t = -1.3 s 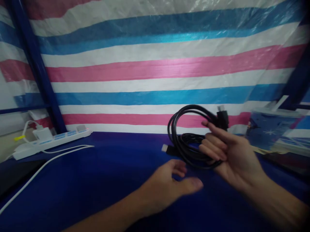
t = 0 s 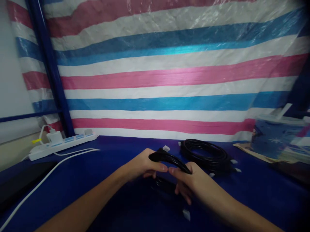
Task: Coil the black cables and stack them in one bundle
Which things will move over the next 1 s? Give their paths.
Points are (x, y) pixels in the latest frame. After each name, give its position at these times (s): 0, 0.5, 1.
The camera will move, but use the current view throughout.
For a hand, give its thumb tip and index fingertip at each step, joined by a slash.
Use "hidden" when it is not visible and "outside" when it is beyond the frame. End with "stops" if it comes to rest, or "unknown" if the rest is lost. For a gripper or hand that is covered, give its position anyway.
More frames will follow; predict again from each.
black HDMI cable: (170, 173) (172, 162) (207, 157)
left hand: (169, 170)/(158, 175) (163, 144)/(157, 154) (195, 144)/(192, 140)
right hand: (165, 166)/(186, 194) (181, 151)/(178, 141) (218, 151)/(218, 154)

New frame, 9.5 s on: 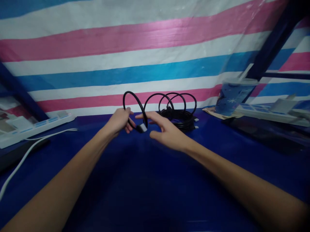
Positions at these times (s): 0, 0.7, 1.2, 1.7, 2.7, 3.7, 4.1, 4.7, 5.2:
black HDMI cable: (156, 108) (151, 122) (141, 124) (138, 117) (139, 149) hidden (114, 127) (137, 128) (142, 115)
left hand: (132, 111)/(136, 116) (147, 124)/(152, 121) (146, 114)/(149, 105) (141, 118)/(142, 119) (141, 113)/(145, 101) (129, 99)/(125, 102) (140, 111)/(140, 111) (142, 127)/(145, 106) (145, 105)/(135, 98)
right hand: (149, 133)/(136, 122) (145, 127)/(147, 133) (142, 121)/(147, 125) (131, 131)/(131, 125) (151, 129)/(156, 127) (153, 113)/(148, 111) (149, 108)/(149, 110) (156, 116)/(157, 111) (165, 100)/(169, 101)

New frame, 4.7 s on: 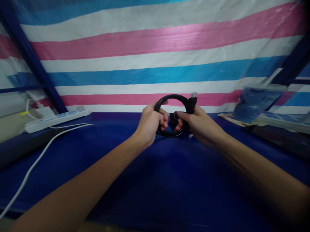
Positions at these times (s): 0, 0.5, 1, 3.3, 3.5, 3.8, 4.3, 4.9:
black HDMI cable: (173, 115) (182, 103) (176, 136) (128, 120) (128, 118) stops
black HDMI cable: hidden hidden hidden (191, 118) (191, 118) (197, 117) (235, 98) hidden
left hand: (162, 123)/(167, 103) (167, 102)/(157, 95) (185, 113)/(174, 124) (130, 115)/(136, 109) (132, 108)/(139, 103) (180, 116)/(175, 112) (195, 96)/(192, 98) (175, 88)/(175, 85)
right hand: (175, 114)/(176, 110) (189, 98)/(193, 99) (177, 119)/(178, 121) (168, 108)/(163, 109) (201, 111)/(202, 111) (204, 119)/(207, 122) (226, 96)/(228, 94) (178, 87)/(177, 93)

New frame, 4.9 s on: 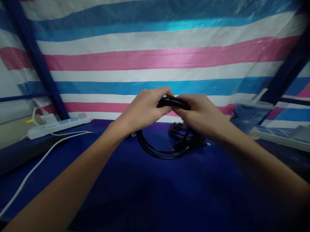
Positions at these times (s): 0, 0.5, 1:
left hand: (170, 108)/(171, 106) (184, 186)/(183, 184) (154, 125)/(157, 122)
right hand: (173, 107)/(173, 112) (170, 124)/(168, 128) (168, 130)/(173, 137)

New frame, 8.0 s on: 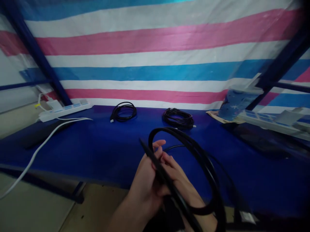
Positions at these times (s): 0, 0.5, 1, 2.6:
black HDMI cable: (183, 175) (172, 174) (177, 122) (195, 32)
right hand: (159, 192)/(150, 187) (167, 202)/(159, 181) (178, 143)/(175, 132) (203, 35)/(200, 33)

